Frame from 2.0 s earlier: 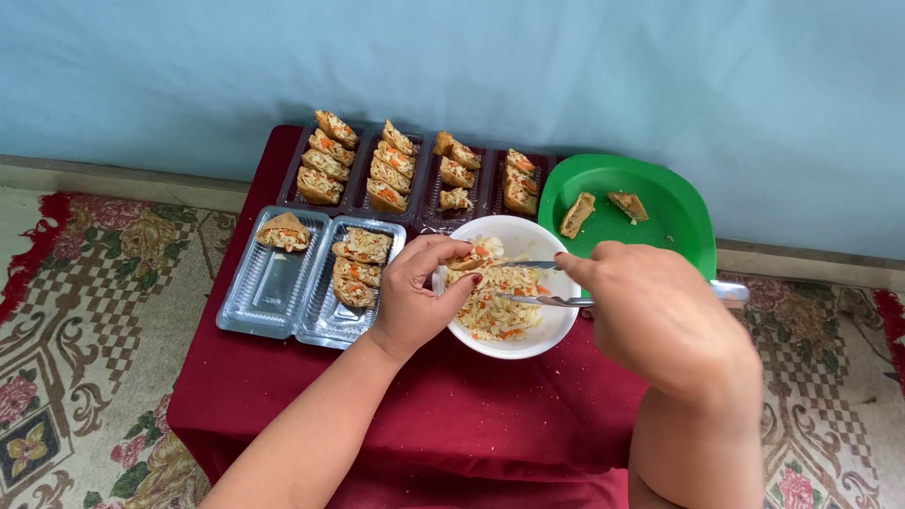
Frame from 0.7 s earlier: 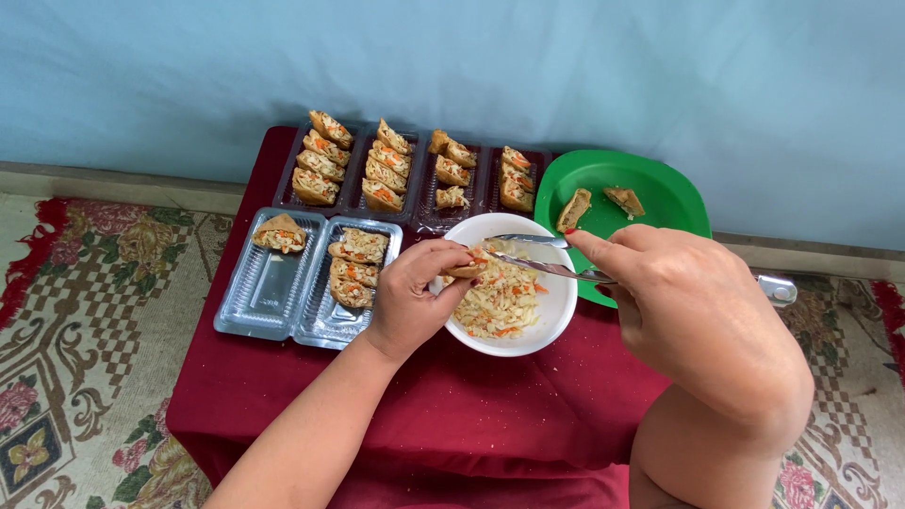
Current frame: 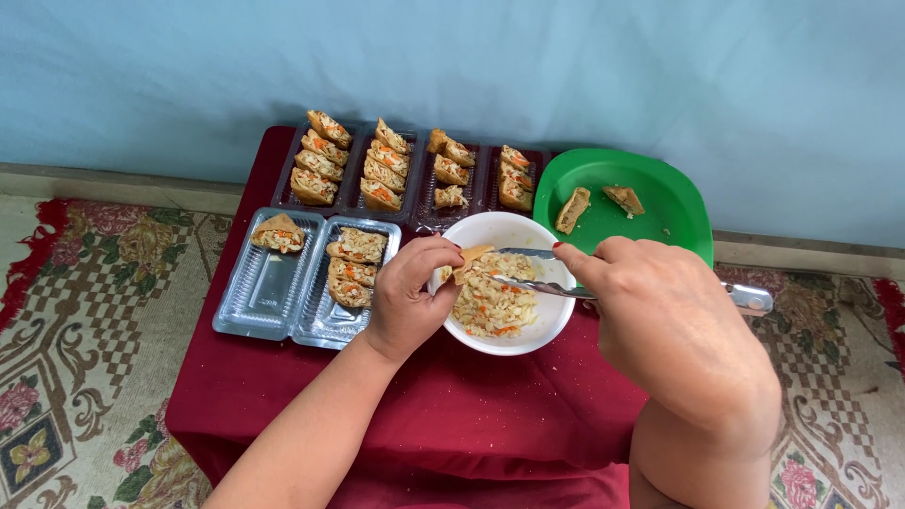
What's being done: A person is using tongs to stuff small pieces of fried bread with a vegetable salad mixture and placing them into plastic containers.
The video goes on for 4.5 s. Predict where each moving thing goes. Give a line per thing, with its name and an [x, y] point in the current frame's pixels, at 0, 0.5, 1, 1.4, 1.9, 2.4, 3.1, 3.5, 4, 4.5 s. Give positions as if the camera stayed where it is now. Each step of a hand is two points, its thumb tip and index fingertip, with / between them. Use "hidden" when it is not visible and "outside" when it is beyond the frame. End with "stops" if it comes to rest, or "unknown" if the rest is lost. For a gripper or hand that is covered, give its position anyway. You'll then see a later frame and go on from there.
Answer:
metal tongs: [594, 279] [586, 280] [595, 266] [592, 273] [591, 277] [596, 277] [615, 261] [591, 259] [581, 269] [563, 267]
triangular piece of fried bread: [471, 259] [467, 255] [472, 266] [469, 264] [474, 261] [474, 246] [467, 254] [459, 255] [457, 275] [469, 286]
left hand: [450, 275]/[457, 261] [448, 269]/[469, 275] [460, 274]/[478, 287] [455, 277]/[472, 281] [450, 277]/[459, 272] [469, 272]/[470, 262] [461, 264]/[463, 261] [457, 263]/[460, 261] [471, 278]/[474, 277] [467, 274]/[460, 291]
right hand: [642, 310]/[565, 263] [624, 305]/[558, 265] [634, 289]/[584, 262] [630, 298]/[574, 270] [635, 303]/[567, 261] [637, 305]/[564, 257] [641, 278]/[594, 258] [628, 287]/[555, 248] [612, 288]/[553, 255] [573, 275]/[539, 270]

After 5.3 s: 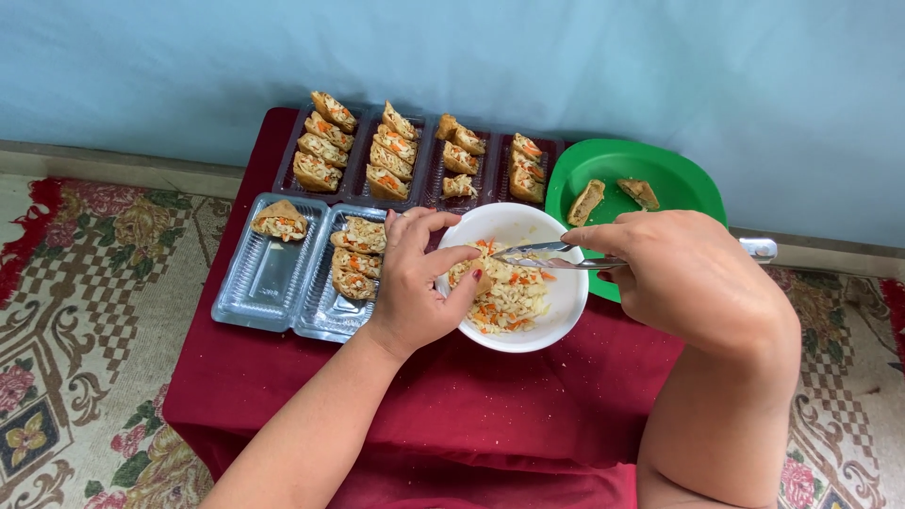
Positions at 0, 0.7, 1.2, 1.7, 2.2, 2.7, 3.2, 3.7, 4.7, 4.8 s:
metal tongs: [605, 254] [597, 262] [600, 261] [579, 270] [569, 259] stops
left hand: [474, 271]/[476, 255] [463, 269]/[474, 265] [461, 265]/[469, 267] [500, 303]/[492, 308] [537, 358]/[523, 362] [539, 360]/[533, 365] [515, 347]/[520, 346] [493, 335]/[508, 330] [456, 355]/[484, 353] [454, 361]/[477, 363]
right hand: [635, 270]/[566, 243] [621, 283]/[551, 256] [631, 280]/[557, 244] [573, 295]/[550, 255] [564, 277]/[554, 230] [566, 274]/[554, 229] [556, 272]/[555, 227] stops

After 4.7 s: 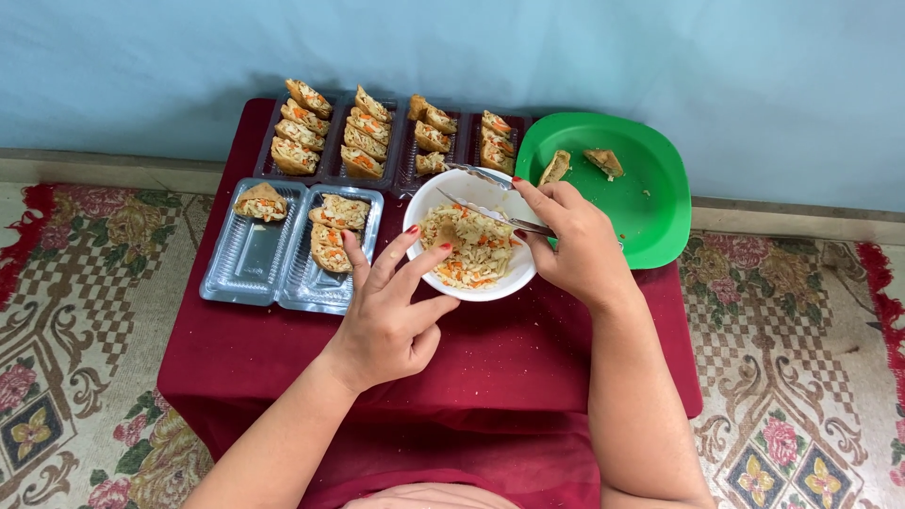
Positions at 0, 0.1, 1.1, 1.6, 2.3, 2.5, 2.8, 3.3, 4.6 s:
metal tongs: [532, 215] [531, 215] [530, 216] [530, 215] [530, 216] [530, 216] [529, 217] [529, 219] [526, 233]
triangular piece of fried bread: [444, 240] [444, 240] [444, 240] [444, 240] [444, 240] [444, 240] [444, 240] [444, 240] [427, 188]
left hand: [428, 312]/[454, 309] [426, 318]/[449, 319] [431, 331]/[461, 317] [441, 339]/[475, 310] [449, 388]/[441, 341] [429, 381]/[418, 356] [358, 307]/[396, 294] [410, 290]/[402, 286] [423, 208]/[426, 166]
right hand: [524, 234]/[517, 188] [524, 234]/[517, 188] [523, 232]/[514, 188] [521, 232]/[514, 188] [530, 235]/[515, 185] [526, 233]/[515, 184] [521, 234]/[512, 189] [519, 235]/[512, 190] [523, 261]/[497, 220]

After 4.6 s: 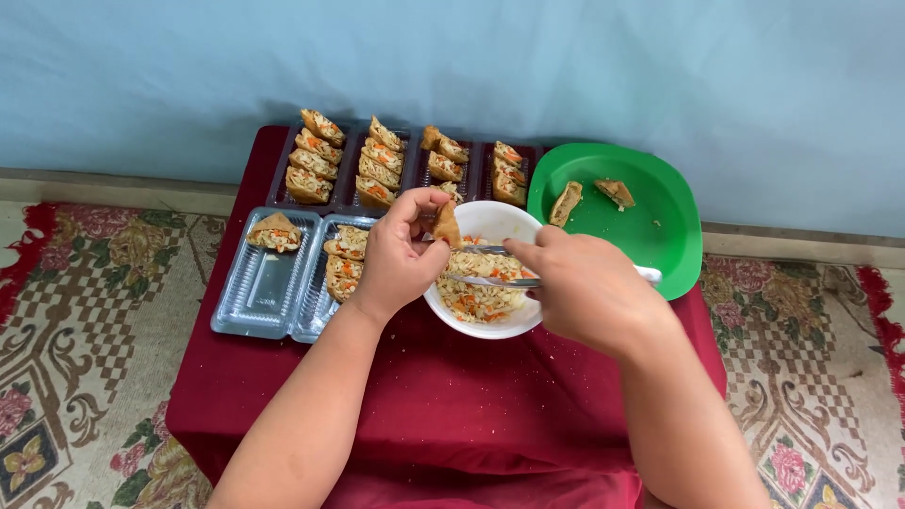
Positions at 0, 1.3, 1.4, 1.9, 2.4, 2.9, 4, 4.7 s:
metal tongs: [544, 269] [543, 270] [544, 267] [583, 270] [555, 277] [547, 291] [571, 270] [569, 273]
triangular piece of fried bread: [447, 225] [441, 226] [441, 227] [434, 236] [436, 257] [433, 260] [438, 264] [462, 294]
left hand: [441, 242]/[444, 201] [436, 242]/[445, 200] [438, 242]/[446, 200] [434, 255]/[431, 211] [437, 268]/[419, 240] [434, 270]/[420, 243] [432, 270]/[428, 251] [432, 274]/[434, 269]
right hand: [542, 296]/[515, 255] [542, 301]/[524, 293] [544, 289]/[520, 274] [565, 288]/[569, 283] [557, 295]/[567, 294] [564, 285]/[585, 299] [573, 295]/[561, 251] [567, 288]/[552, 264]

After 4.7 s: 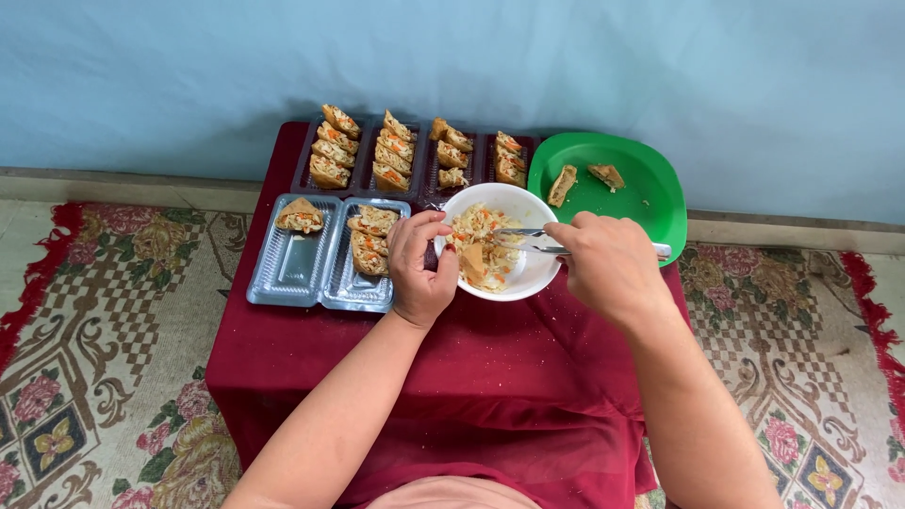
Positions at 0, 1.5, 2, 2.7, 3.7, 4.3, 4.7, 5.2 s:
metal tongs: [568, 243] [578, 268] [553, 246] [531, 260] [582, 254] [569, 257] [581, 265] [560, 243]
triangular piece of fried bread: [472, 260] [476, 234] [450, 223] [447, 220] [443, 213] [450, 218] [458, 226] [459, 222]
left hand: [446, 244]/[447, 237] [481, 241]/[477, 234] [451, 230]/[452, 207] [446, 227]/[445, 204] [445, 223]/[440, 197] [455, 229]/[446, 210] [462, 234]/[459, 217] [457, 233]/[451, 217]
right hand: [567, 257]/[552, 236] [575, 288]/[575, 244] [556, 268]/[541, 234] [532, 279]/[513, 242] [592, 259]/[574, 242] [582, 276]/[561, 239] [586, 280]/[580, 257] [576, 260]/[548, 230]

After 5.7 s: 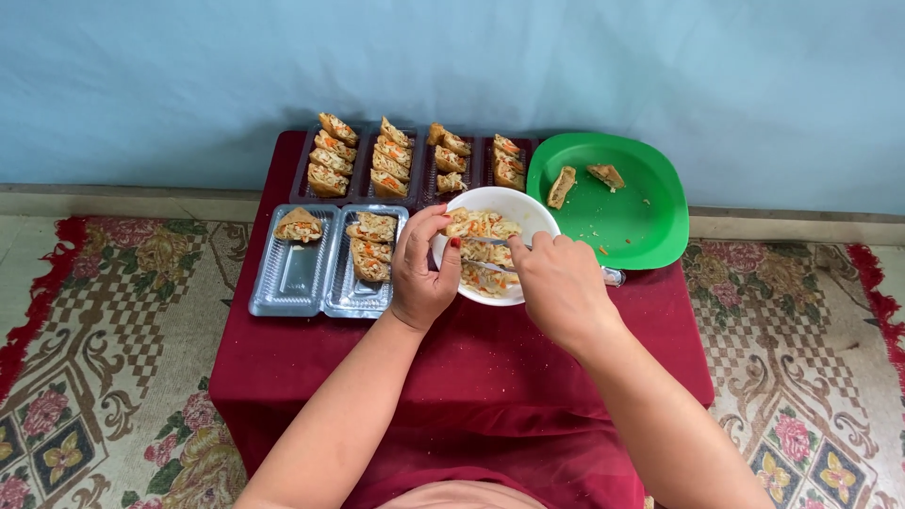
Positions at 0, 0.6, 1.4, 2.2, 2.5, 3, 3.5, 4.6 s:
metal tongs: [534, 259] [569, 247] [588, 255] [573, 251] [578, 248] [581, 251] [581, 252] [573, 250]
left hand: [453, 235]/[447, 220] [456, 246]/[449, 217] [466, 249]/[444, 219] [476, 248]/[454, 215] [475, 246]/[455, 209] [474, 249]/[455, 206] [478, 254]/[461, 208] [461, 239]/[427, 198]
right hand: [541, 274]/[517, 246] [582, 263]/[558, 231] [601, 279]/[576, 233] [585, 274]/[557, 241] [589, 269]/[562, 232] [596, 276]/[566, 234] [592, 277]/[565, 235] [582, 265]/[550, 237]

